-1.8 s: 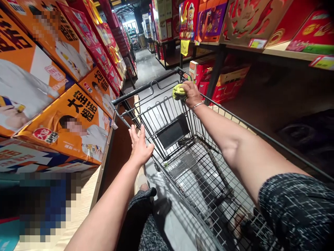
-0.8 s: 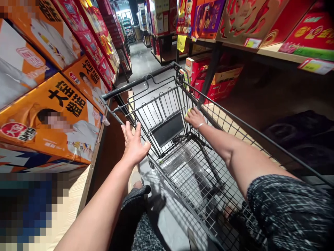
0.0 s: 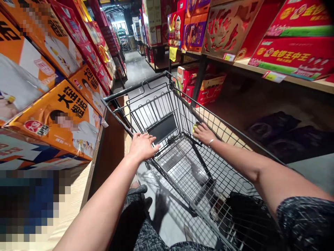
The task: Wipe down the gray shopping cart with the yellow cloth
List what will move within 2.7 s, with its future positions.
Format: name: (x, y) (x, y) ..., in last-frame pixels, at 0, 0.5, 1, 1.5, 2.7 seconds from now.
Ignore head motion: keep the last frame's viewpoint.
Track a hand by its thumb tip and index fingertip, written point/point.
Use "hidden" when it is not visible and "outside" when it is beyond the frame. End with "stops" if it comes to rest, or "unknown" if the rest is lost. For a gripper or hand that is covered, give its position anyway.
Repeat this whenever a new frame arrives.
yellow cloth: (196, 128) (188, 126) (169, 152) (170, 151) (160, 161)
right hand: (197, 135)/(192, 137) (189, 131)/(184, 129) (172, 156)/(168, 153) (166, 160)/(167, 148) (163, 165)/(158, 164)

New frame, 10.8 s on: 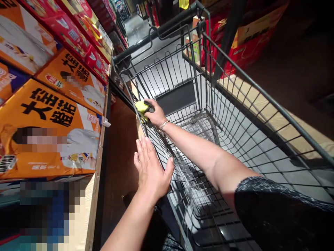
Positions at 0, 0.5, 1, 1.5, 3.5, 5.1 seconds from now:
gray wire shopping cart: (201, 143) (200, 144) (186, 139) (184, 138) (196, 163) (277, 162)
yellow cloth: (143, 109) (165, 137) (150, 137) (158, 150) hidden (258, 165)
left hand: (168, 157)/(147, 136) (172, 158)/(148, 136) (152, 156)/(134, 130) (141, 154)/(133, 126) (138, 180)/(140, 165) outside/(263, 201)
right hand: (146, 116)/(144, 104) (162, 142)/(162, 137) (151, 146)/(150, 133) (159, 156)/(158, 145) unknown

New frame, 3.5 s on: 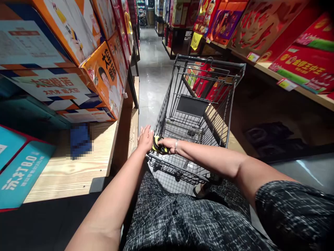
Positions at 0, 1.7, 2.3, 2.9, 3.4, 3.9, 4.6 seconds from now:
gray wire shopping cart: (189, 125) (221, 127) (234, 131) (225, 124) (199, 122) (193, 121) (210, 129)
yellow cloth: hidden (214, 133) (238, 140) (262, 127) (243, 123) (218, 133) (184, 157)
left hand: (151, 131)/(150, 126) (221, 161)/(212, 149) (199, 110)/(192, 108) (217, 156)/(223, 139) (227, 158)/(216, 132) (215, 147)/(206, 127) (153, 168)/(142, 123)

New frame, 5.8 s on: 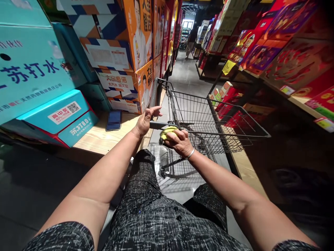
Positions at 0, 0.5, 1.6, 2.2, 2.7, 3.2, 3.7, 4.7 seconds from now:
gray wire shopping cart: (204, 122) (204, 122) (200, 120) (203, 118) (198, 116) (200, 116) stops
yellow cloth: (169, 134) (167, 125) (201, 127) (170, 122) (185, 148) (186, 121) (188, 142) (207, 122)
left hand: (147, 109)/(161, 108) (157, 117)/(163, 115) (175, 119)/(168, 120) (171, 110)/(165, 117) (174, 113)/(166, 116) (173, 113)/(166, 116) (170, 110)/(166, 115) (172, 113)/(174, 110)
right hand: (168, 143)/(163, 142) (168, 133)/(162, 125) (204, 131)/(199, 124) (170, 129)/(165, 124) (180, 151)/(177, 151) (183, 130)/(181, 129) (189, 146)/(184, 146) (208, 126)/(208, 116)

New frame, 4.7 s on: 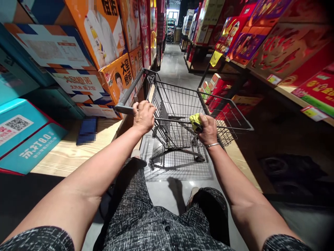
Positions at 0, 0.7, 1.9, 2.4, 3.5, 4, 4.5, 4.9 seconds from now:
gray wire shopping cart: (187, 115) (186, 114) (194, 121) (199, 122) (197, 123) (195, 121) (195, 118) (195, 116)
yellow cloth: (196, 122) (209, 126) (197, 133) (193, 153) (221, 137) (225, 139) (217, 136) (201, 150)
left hand: (154, 116)/(157, 111) (168, 127)/(165, 120) (189, 126)/(186, 128) (195, 121)/(188, 128) (187, 138)/(193, 127) (188, 133)/(190, 127) (196, 134)/(202, 127) (195, 134)/(202, 128)
right hand: (196, 127)/(196, 115) (207, 127)/(206, 121) (195, 139)/(193, 133) (193, 157)/(190, 157) (217, 140)/(217, 131) (223, 144)/(222, 135) (214, 139)/(213, 133) (201, 156)/(197, 154)

